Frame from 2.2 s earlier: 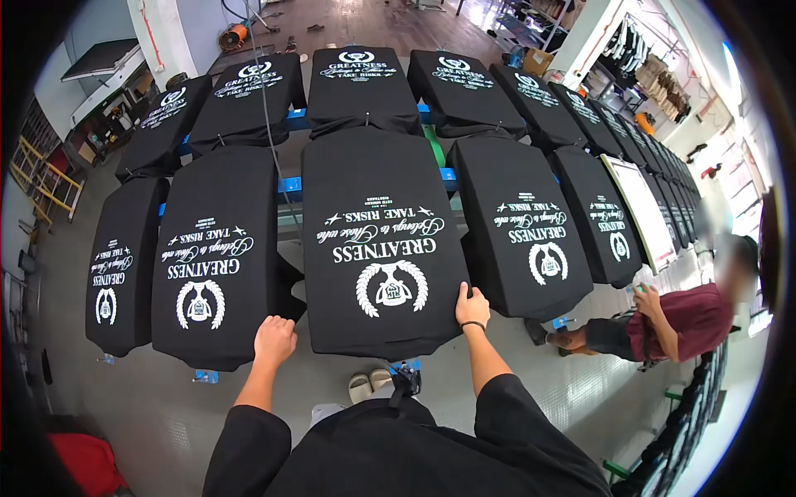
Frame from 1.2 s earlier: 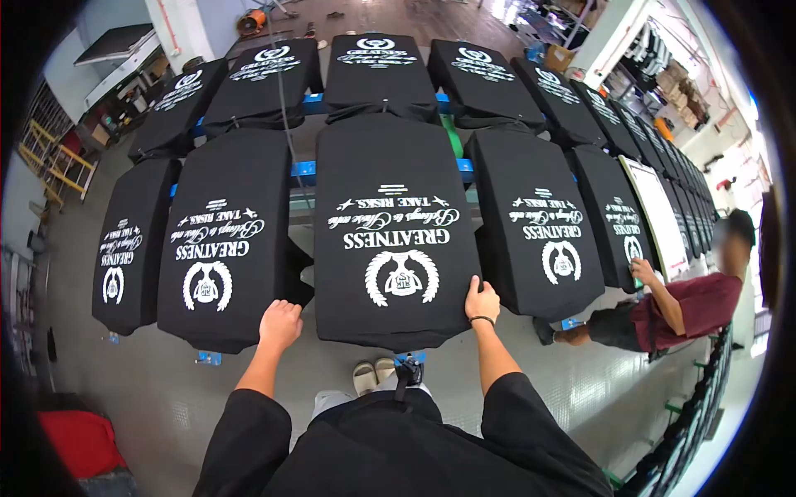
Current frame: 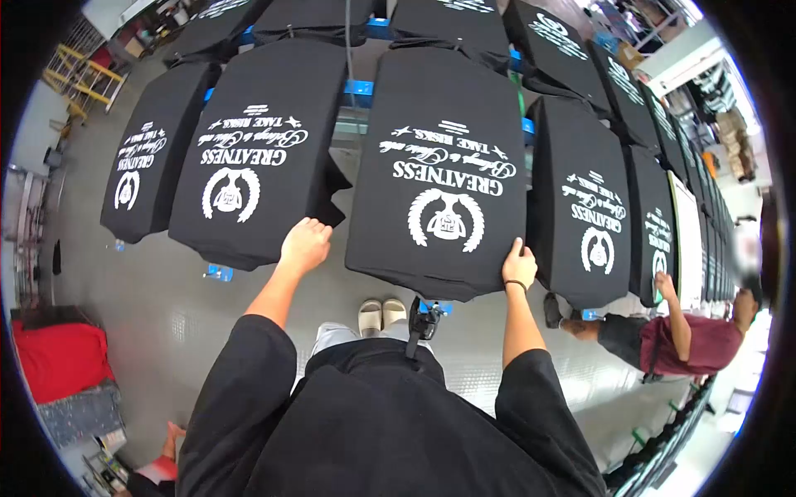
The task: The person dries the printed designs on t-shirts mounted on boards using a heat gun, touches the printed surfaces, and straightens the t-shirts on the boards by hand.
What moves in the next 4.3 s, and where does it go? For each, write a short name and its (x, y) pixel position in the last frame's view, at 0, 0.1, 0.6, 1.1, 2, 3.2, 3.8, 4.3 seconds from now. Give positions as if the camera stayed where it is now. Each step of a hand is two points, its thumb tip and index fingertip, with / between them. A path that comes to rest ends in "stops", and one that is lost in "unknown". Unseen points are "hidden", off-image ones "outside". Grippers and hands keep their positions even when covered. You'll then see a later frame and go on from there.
right hand: (519, 237)/(522, 248) (519, 237)/(522, 247) (519, 237)/(525, 246) (518, 237)/(523, 247) (517, 236)/(521, 245) (517, 238)/(519, 243) (524, 253)/(526, 250) (384, 404)/(384, 402)

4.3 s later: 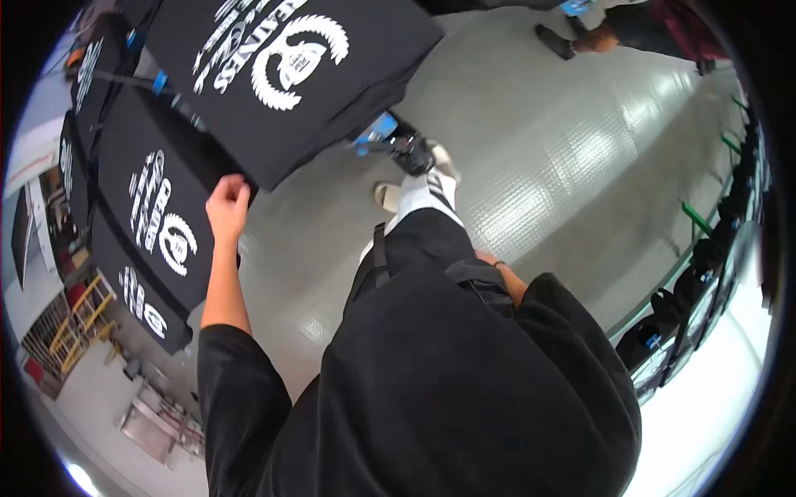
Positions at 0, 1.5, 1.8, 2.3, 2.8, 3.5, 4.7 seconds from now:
left hand: (243, 184)/(240, 178) (349, 328)/(355, 330) (332, 332)/(338, 331) (319, 310)/(326, 306) (234, 226)/(233, 217) (243, 192)/(240, 195) (247, 192)/(241, 196)
right hand: (467, 250)/(468, 246) (478, 191)/(479, 194) (480, 194)/(481, 196) (484, 198)/(485, 197) (481, 95)/(482, 90) (403, 0)/(414, 12) outside/(416, 6)

